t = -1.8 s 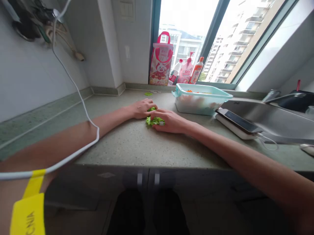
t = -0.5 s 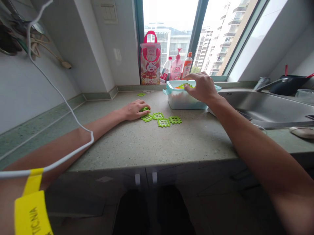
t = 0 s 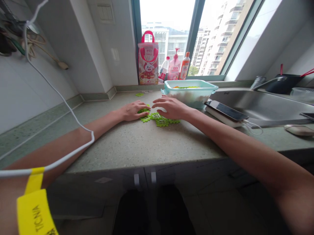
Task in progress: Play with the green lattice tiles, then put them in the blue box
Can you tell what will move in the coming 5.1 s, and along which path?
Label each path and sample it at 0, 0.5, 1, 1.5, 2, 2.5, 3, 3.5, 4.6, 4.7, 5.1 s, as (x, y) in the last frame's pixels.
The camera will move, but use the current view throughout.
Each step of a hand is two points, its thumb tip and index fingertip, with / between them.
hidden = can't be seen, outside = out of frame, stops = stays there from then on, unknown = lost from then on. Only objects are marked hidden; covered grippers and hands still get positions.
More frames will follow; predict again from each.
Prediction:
left hand: (149, 114)/(151, 111) (149, 113)/(150, 110) (148, 112)/(149, 109) (148, 112)/(149, 110) (147, 111)/(148, 108) (146, 110)/(146, 108) (145, 111)/(145, 108) (145, 111)/(145, 108) (144, 106)/(143, 106) (143, 107)/(143, 108) (144, 107)/(144, 110)
right hand: (158, 112)/(151, 111) (162, 116)/(155, 115) (163, 118)/(153, 112) (205, 81)/(203, 81) (214, 111)/(218, 102) (215, 94)/(209, 98) (215, 104)/(208, 99) (212, 103)/(206, 98) (156, 132)/(155, 113) (152, 129)/(153, 113) (146, 126)/(142, 112)

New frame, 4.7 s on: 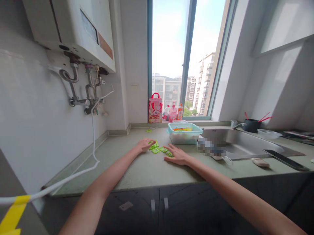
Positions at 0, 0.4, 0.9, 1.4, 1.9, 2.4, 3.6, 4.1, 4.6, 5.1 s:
cluster of green lattice tiles: (154, 146) (153, 144) (155, 146) (148, 151) (147, 153) (144, 156) (146, 155) (149, 155) stops
left hand: (156, 142)/(154, 142) (157, 143)/(155, 143) (158, 146)/(160, 146) (147, 158)/(151, 147) (149, 150)/(151, 148) (142, 146)/(144, 148) (147, 156)/(153, 150) (153, 156)/(155, 151) (154, 157)/(158, 151) (153, 155)/(155, 150)
right hand: (164, 160)/(163, 147) (158, 157)/(155, 146) (162, 159)/(157, 152) (163, 159)/(160, 154) (163, 159)/(157, 151) (164, 157)/(159, 150) (170, 143)/(165, 142) (165, 156)/(161, 151) stops

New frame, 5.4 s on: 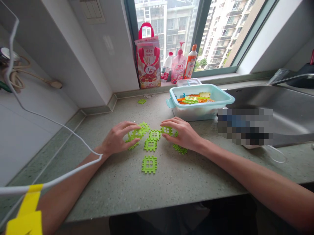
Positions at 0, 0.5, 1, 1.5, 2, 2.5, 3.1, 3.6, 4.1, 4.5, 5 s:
bunch of green lattice tiles: (153, 139) (154, 139) (155, 139) (171, 111) (204, 92) (198, 101) hidden hidden hidden hidden hidden
green lattice tile: (180, 148) (180, 148) (180, 148) (180, 148) (180, 148) (180, 148) (180, 148) (180, 148) (180, 148) (180, 148) (170, 143)
green lattice tile: hidden hidden hidden (180, 133) (180, 133) (180, 133) (178, 131) (174, 129) (170, 125) (171, 135) (170, 136)
cluster of green lattice tiles: (138, 133) (136, 132) (138, 129) (135, 130) (134, 133) (134, 136) (135, 131) (138, 130) (142, 132) (142, 133) (143, 128)
left hand: (139, 138)/(141, 129) (139, 137)/(140, 128) (139, 136)/(140, 127) (136, 136)/(137, 129) (138, 142)/(137, 131) (129, 151)/(121, 147) (137, 135)/(129, 134) (143, 142)/(135, 130) (143, 142)/(139, 133) (137, 145)/(137, 136) (143, 137)/(140, 127)
right hand: (163, 133)/(159, 127) (154, 137)/(150, 134) (159, 139)/(152, 137) (176, 113)/(171, 107) (210, 92)/(210, 86) (175, 121)/(169, 120) (174, 137)/(172, 133) (171, 134)/(162, 126) (168, 129)/(160, 120) (166, 139)/(163, 135) (168, 144)/(162, 139)

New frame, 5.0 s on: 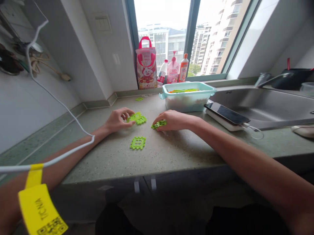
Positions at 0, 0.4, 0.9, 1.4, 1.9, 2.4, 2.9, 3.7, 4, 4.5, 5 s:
green lattice tile: (138, 143) (138, 143) (138, 143) (138, 143) (138, 143) (138, 143) (138, 143) (138, 143) (138, 144) (174, 88) (189, 88)
green lattice tile: (158, 125) (158, 126) (159, 116) (152, 120) (153, 122) (158, 113) (193, 83) hidden hidden hidden hidden
green lattice tile: (160, 123) (160, 124) (160, 115) (154, 119) (154, 121) (159, 112) (193, 82) hidden hidden hidden hidden
cluster of green lattice tiles: (137, 119) (141, 117) (144, 118) (149, 120) (151, 121) (158, 113) (193, 83) hidden hidden hidden hidden
left hand: (135, 123)/(134, 116) (143, 120)/(141, 115) (146, 123)/(145, 117) (154, 127)/(153, 120) (153, 124)/(145, 123) (142, 114)/(140, 116) (142, 116)/(140, 116) (141, 118)/(140, 116) stops
right hand: (158, 130)/(153, 127) (158, 129)/(153, 127) (155, 121)/(151, 117) (152, 124)/(147, 121) (150, 129)/(146, 123) (158, 119)/(151, 114) (190, 84)/(190, 78) (186, 83)/(188, 72) (141, 151)/(132, 135) (170, 91)/(165, 84) (195, 86)/(195, 92)

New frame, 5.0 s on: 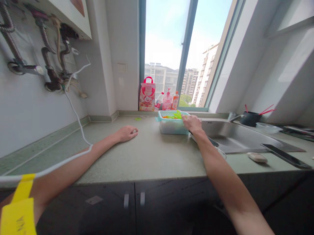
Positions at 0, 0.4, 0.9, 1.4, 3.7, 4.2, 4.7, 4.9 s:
green lattice tile: (138, 119) (138, 119) (138, 119) (138, 119) (188, 118) hidden hidden hidden
left hand: (137, 134)/(137, 133) (137, 134)/(137, 133) (138, 132)/(139, 126) (142, 126)/(139, 123) unknown
right hand: (183, 115)/(183, 119) (169, 117)/(168, 109) (146, 141)/(141, 141) (152, 139)/(148, 139) (184, 116)/(186, 113) (176, 115)/(176, 108) (154, 133)/(147, 128) (148, 144)/(143, 133)

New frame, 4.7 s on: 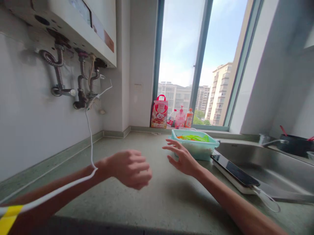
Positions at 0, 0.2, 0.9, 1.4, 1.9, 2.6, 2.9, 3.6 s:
left hand: (145, 168)/(143, 164) (140, 152)/(141, 147) (139, 155)/(138, 149) (137, 153)/(138, 148) (138, 151)/(137, 146) stops
right hand: (168, 156)/(161, 149) (162, 170)/(156, 155) (161, 166)/(157, 162) (199, 138)/(194, 135) (238, 171)/(241, 168) (226, 169)/(226, 158) (235, 156)/(228, 154) (235, 158)/(229, 162)

